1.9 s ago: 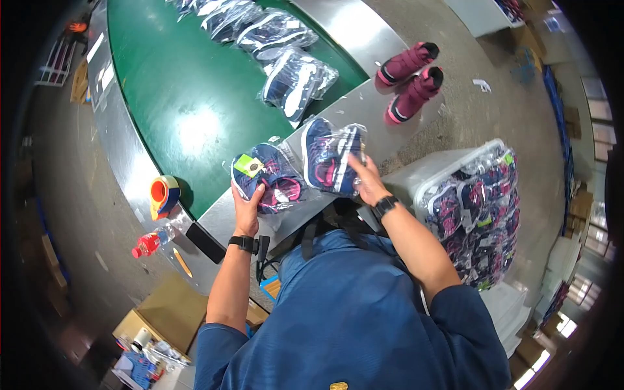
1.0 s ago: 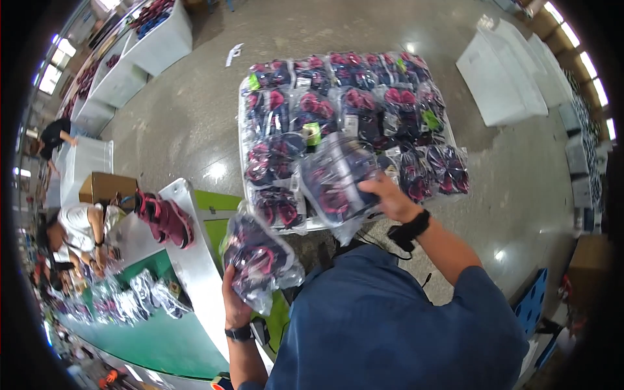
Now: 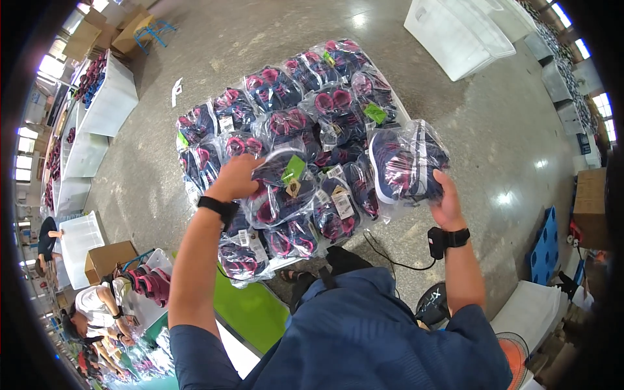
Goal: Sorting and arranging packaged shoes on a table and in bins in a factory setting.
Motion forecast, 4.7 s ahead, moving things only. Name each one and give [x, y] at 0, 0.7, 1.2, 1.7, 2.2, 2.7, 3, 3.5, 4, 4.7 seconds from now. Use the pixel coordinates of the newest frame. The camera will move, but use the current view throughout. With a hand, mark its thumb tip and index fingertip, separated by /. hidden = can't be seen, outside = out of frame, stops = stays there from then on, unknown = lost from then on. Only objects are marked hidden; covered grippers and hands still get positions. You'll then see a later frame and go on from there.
bagged pair of navy and pink shoes: [408, 164] [416, 110] [392, 128] [384, 129] hidden hidden hidden hidden [402, 142] [402, 142]
bagged pair of navy and pink shoes: [191, 347] [191, 347] [191, 347] [191, 347] [191, 347] [203, 339] [220, 337] [200, 351] [198, 320] [339, 158]
left hand: [256, 187]/[263, 157] [291, 209]/[290, 177] [292, 211]/[291, 177] [286, 221]/[277, 193] [231, 341]/[221, 340] [204, 341]/[196, 342] [223, 344]/[221, 339] [213, 352]/[199, 358] [205, 328]/[181, 326] [232, 317]/[223, 310]
right hand: [437, 172]/[424, 163] [443, 117]/[432, 114] [386, 144]/[389, 127] [374, 147]/[379, 129] [314, 177]/[312, 159] [208, 288]/[196, 276] [207, 312]/[197, 306] [190, 330]/[203, 330] [205, 302]/[206, 302] [351, 185]/[356, 170]

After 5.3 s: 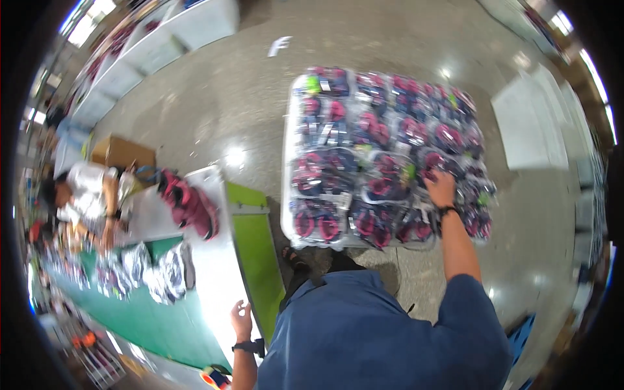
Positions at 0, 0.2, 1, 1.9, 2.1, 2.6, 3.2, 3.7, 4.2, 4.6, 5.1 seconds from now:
bagged pair of navy and pink shoes: [175, 270] [175, 270] [175, 270] [186, 270] [189, 273] [210, 286] [214, 282] [275, 234] [372, 131] [338, 81] [338, 81]
bagged pair of navy and pink shoes: [159, 284] [159, 284] [171, 279] [233, 323] [232, 321] [226, 322] [214, 314] [238, 267] [295, 218] [294, 245] [311, 194]
left hand: [248, 305]/[241, 301] [232, 304]/[225, 302] [166, 273]/[159, 277] [239, 348]/[228, 343] [229, 339]/[224, 337] [225, 334]/[220, 333] [204, 320]/[200, 311] [214, 270]/[208, 245] [270, 218]/[260, 196] [276, 254]/[255, 243] [305, 205]/[274, 197]
right hand: [427, 181]/[433, 172] [436, 188]/[440, 178] [334, 226]/[332, 208] [194, 261]/[175, 242] [197, 267]/[185, 253] [229, 288]/[220, 285] [213, 279]/[211, 260] [279, 241]/[284, 206] [402, 113]/[392, 111] [323, 95]/[319, 107] [333, 185]/[325, 176]

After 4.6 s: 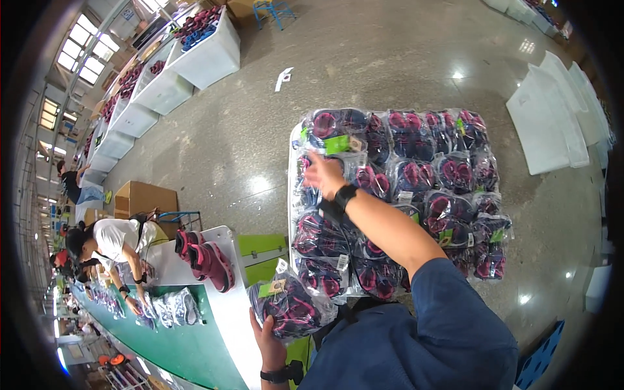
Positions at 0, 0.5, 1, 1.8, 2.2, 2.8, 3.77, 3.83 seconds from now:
bagged pair of navy and pink shoes: [291, 306] [300, 265] [333, 282] [320, 178] stops
bagged pair of navy and pink shoes: [183, 306] [183, 306] [183, 306] [183, 306] [183, 306] [215, 296] [232, 320] [231, 319]
left hand: [271, 319]/[256, 304] [290, 281]/[266, 268] [318, 302]/[299, 261] [267, 348]/[261, 342] [236, 338]/[227, 333] [213, 307]/[205, 309] [226, 332]/[221, 332] [223, 333]/[220, 329]
right hand: [308, 153]/[309, 164] [317, 260]/[315, 243] [327, 264]/[322, 255] [359, 148]/[363, 143] [388, 221]/[390, 213] [333, 276]/[336, 269] [278, 307]/[275, 297] [273, 308]/[270, 298]

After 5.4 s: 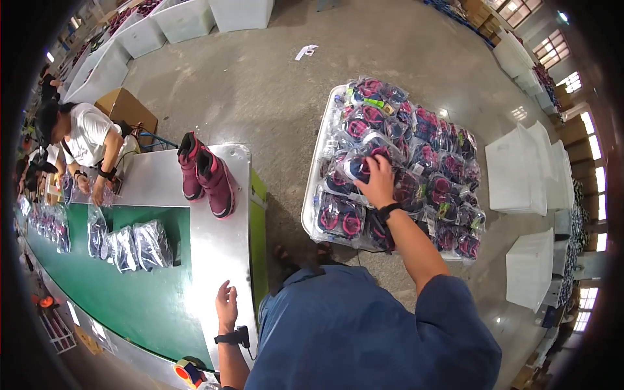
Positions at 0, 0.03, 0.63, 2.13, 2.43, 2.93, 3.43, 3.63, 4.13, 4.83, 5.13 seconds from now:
bagged pair of navy and pink shoes: [365, 162] [365, 161] [364, 147] [368, 159] stops
bagged pair of navy and pink shoes: [152, 245] [152, 245] [152, 245] [225, 254] [255, 255] [351, 203] [351, 199] [356, 200] stops
bagged pair of navy and pink shoes: [124, 249] [124, 249] [124, 249] [124, 249] [124, 249] [124, 249] [124, 249] [124, 249] [157, 248] [222, 258] [262, 279]
left hand: [233, 288]/[228, 281] [233, 288]/[228, 281] [224, 283]/[220, 277] [223, 269]/[206, 258] [259, 271]/[249, 251] [263, 264]/[258, 252] [236, 279]/[231, 271] [212, 264]/[204, 257] [157, 250]/[139, 251] [222, 277]/[208, 259] [256, 260]/[245, 236]
right hand: [359, 179]/[370, 158] [357, 180]/[367, 159] [356, 172]/[356, 159] [256, 266]/[225, 232] [279, 268]/[268, 234] [344, 238]/[349, 210] [332, 230]/[343, 201] [346, 236]/[354, 209] [351, 240]/[351, 220] [263, 260]/[247, 222] [294, 283]/[274, 265]

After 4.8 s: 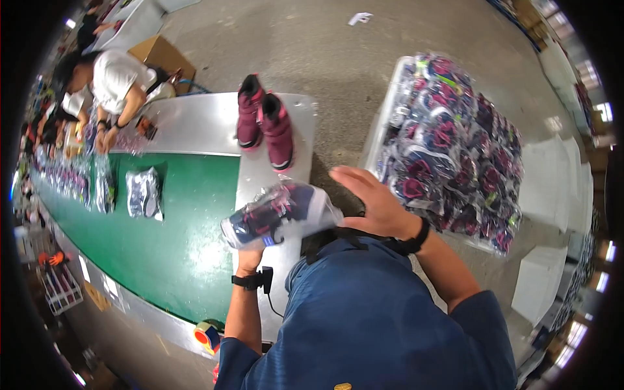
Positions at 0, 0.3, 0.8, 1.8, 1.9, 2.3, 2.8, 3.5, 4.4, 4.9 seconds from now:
bagged pair of navy and pink shoes: [280, 214] [370, 246] [482, 242] [477, 195] [475, 195] [479, 190] [469, 194] [465, 199] stops
bagged pair of navy and pink shoes: [144, 193] [144, 193] [144, 193] [144, 193] [144, 193] [144, 193] [144, 193] [144, 193] [202, 211] [210, 216]
left hand: [273, 236]/[258, 214] [326, 220]/[316, 192] [409, 181]/[413, 178] [366, 255]/[361, 233] [354, 256]/[348, 234] [330, 254]/[323, 235] [320, 254]/[313, 237] [278, 237]/[267, 225] [238, 208]/[219, 208] [195, 230]/[203, 218]
right hand: [343, 220]/[335, 175] [381, 250]/[377, 227] [462, 259]/[469, 269] [451, 215]/[459, 206] [452, 212]/[457, 207] [472, 193]/[484, 178] [470, 189]/[471, 169] [477, 206]/[485, 196] [413, 227]/[410, 213] [394, 207]/[389, 192]

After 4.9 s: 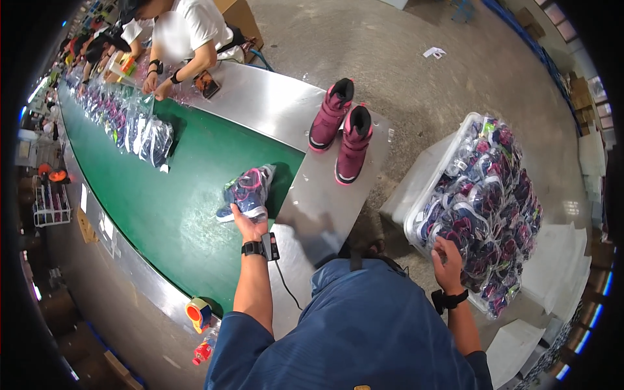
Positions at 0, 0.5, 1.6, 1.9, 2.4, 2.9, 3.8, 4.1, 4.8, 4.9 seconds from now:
bagged pair of navy and pink shoes: [248, 193] [426, 230] [518, 234] [515, 230] hidden hidden hidden hidden [520, 236] [520, 236]
bagged pair of navy and pink shoes: [156, 142] [156, 142] [156, 142] [156, 142] [156, 142] [170, 142] [211, 167] [225, 166] [468, 238] [534, 269]
left hand: [232, 203]/[244, 194] [334, 222]/[366, 220] [367, 245]/[363, 240] [354, 244]/[348, 238] [270, 233]/[257, 222] [193, 168]/[182, 166] [227, 181]/[235, 172] [218, 187]/[232, 169] [358, 212]/[386, 205] [400, 232]/[413, 217]
right hand: [436, 252]/[438, 238] [402, 239]/[428, 200] [503, 235]/[509, 230] [499, 232]/[505, 227] [507, 243]/[512, 237] [500, 252]/[507, 243] [470, 244]/[479, 232] [469, 252]/[475, 239] [481, 253]/[486, 227] [484, 263]/[491, 231]

